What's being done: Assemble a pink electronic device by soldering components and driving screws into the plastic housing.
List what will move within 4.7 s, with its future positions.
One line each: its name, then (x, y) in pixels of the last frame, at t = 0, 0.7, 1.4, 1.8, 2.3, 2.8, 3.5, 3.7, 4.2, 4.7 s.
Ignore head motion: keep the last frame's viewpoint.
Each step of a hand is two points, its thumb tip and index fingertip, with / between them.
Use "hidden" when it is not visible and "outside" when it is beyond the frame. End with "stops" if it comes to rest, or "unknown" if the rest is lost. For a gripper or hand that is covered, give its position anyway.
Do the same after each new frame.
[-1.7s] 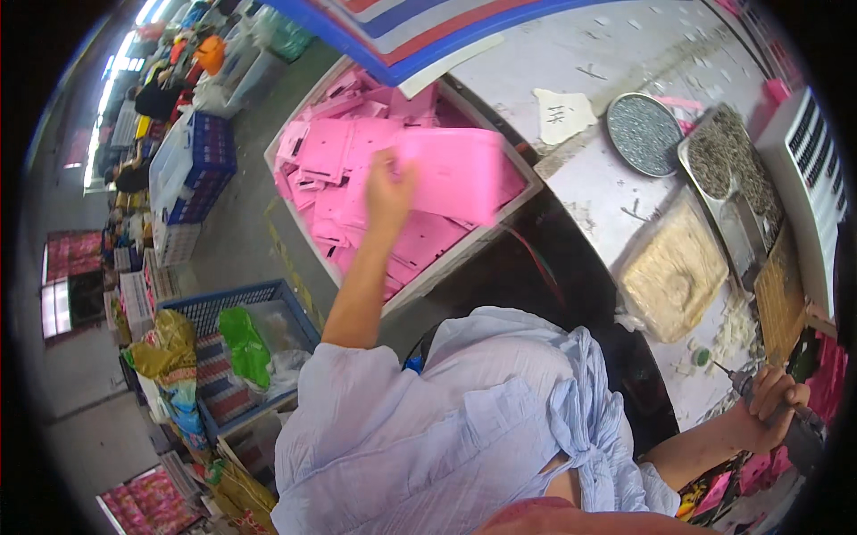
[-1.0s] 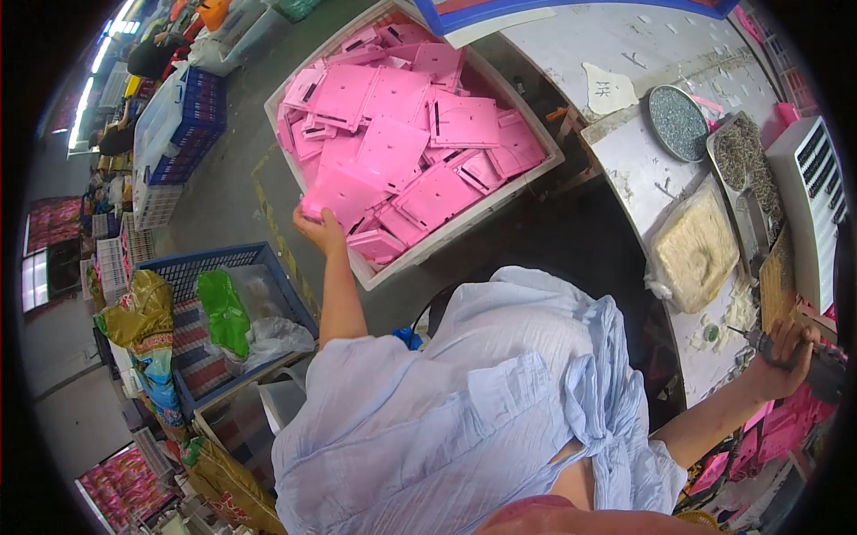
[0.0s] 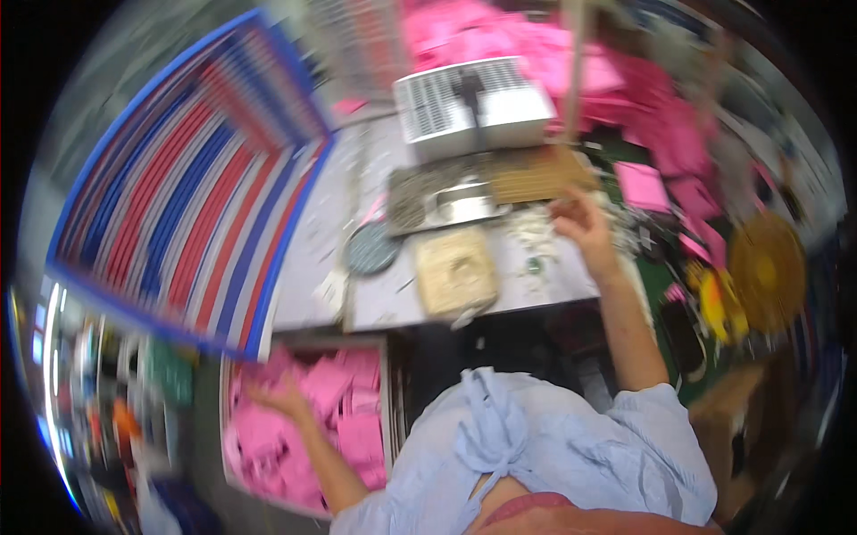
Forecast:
blue square tray of screws: hidden hidden hidden hidden hidden (375, 135) (373, 300) (368, 304) (363, 295) (363, 293)
flat metal scraper blade: hidden hidden hidden hidden hidden (401, 148) (347, 249) (339, 255) (334, 266) (333, 245)
left hand: (287, 372)/(251, 382) (451, 300)/(449, 269) (523, 82)/(530, 63) unknown

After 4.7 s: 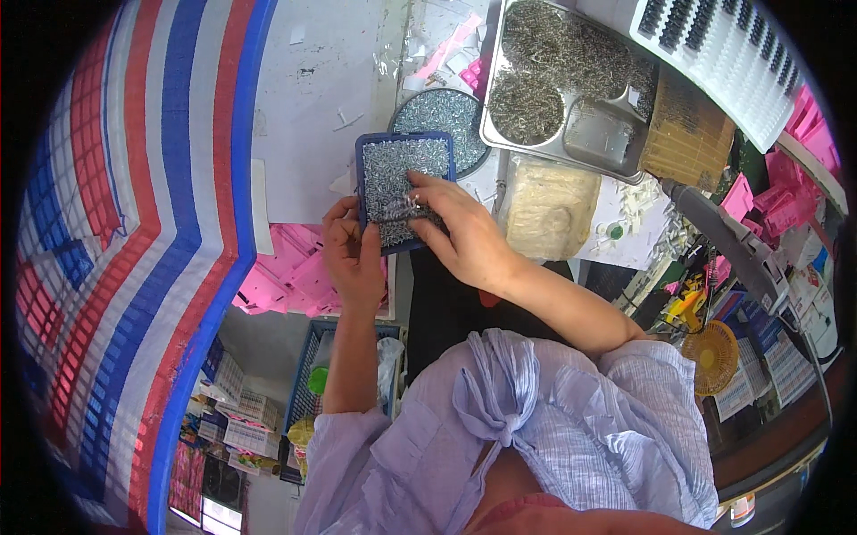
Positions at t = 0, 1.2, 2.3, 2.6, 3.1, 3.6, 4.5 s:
blue square tray of screws: (406, 190) (398, 194) (386, 203) (385, 197) stops
flat metal scraper blade: (399, 215) (394, 213) (402, 216) (403, 217) (410, 202) (420, 194) (399, 216)
left hand: (372, 225)/(365, 237) (367, 234)/(362, 244) (355, 239)/(349, 253) (353, 235)/(348, 247) (359, 233)/(351, 248) stops
right hand: (418, 226)/(415, 196) (402, 227)/(394, 192) (412, 228)/(406, 195) (410, 229)/(407, 197) (418, 211)/(413, 182) (424, 207)/(423, 176) (413, 220)/(408, 189)

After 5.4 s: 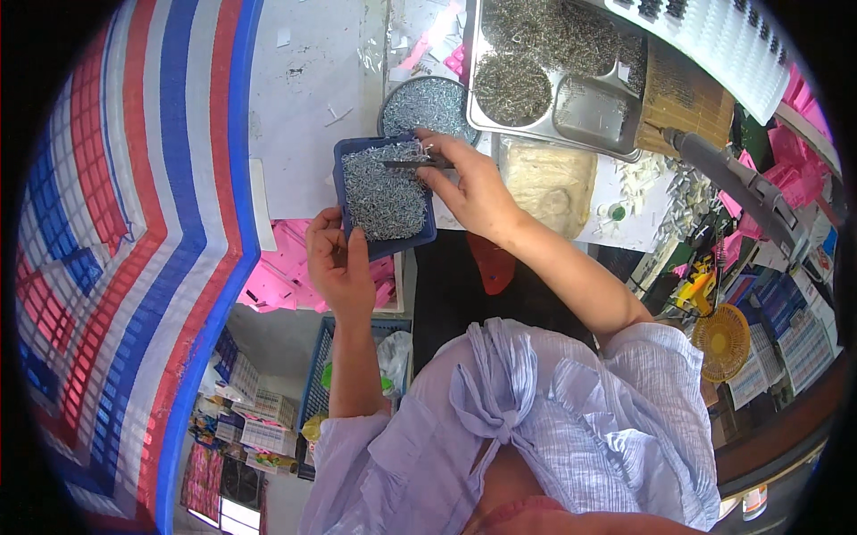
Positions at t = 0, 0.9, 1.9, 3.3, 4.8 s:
gray electric screwdriver: (730, 185) (730, 185) hidden (444, 152) (543, 210)
blue square tray of screws: (384, 194) (533, 303) (793, 465) hidden hidden
flat metal scraper blade: (416, 165) (567, 413) (567, 413) hidden hidden
left hand: (355, 230)/(349, 245) (447, 325)/(454, 280) unknown
right hand: (423, 176)/(422, 148) (610, 408)/(624, 411) (735, 423)/(738, 419) (376, 226)/(377, 198) (481, 235)/(483, 229)

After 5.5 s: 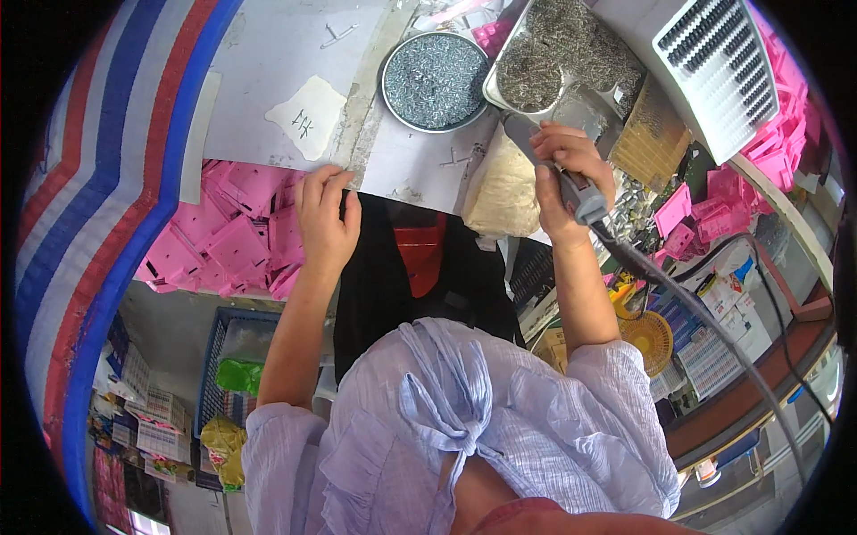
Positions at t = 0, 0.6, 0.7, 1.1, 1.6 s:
gray electric screwdriver: (557, 166) (449, 215) (470, 224) (599, 273) (486, 192)
left hand: (350, 194)/(348, 174) (349, 189)/(351, 176) (351, 172)/(359, 164) (422, 83)/(433, 108) (351, 126)/(338, 113)
right hand: (535, 164)/(557, 158) (432, 228)/(442, 217) (459, 246)/(477, 232) (594, 294)/(637, 280) (457, 195)/(475, 181)

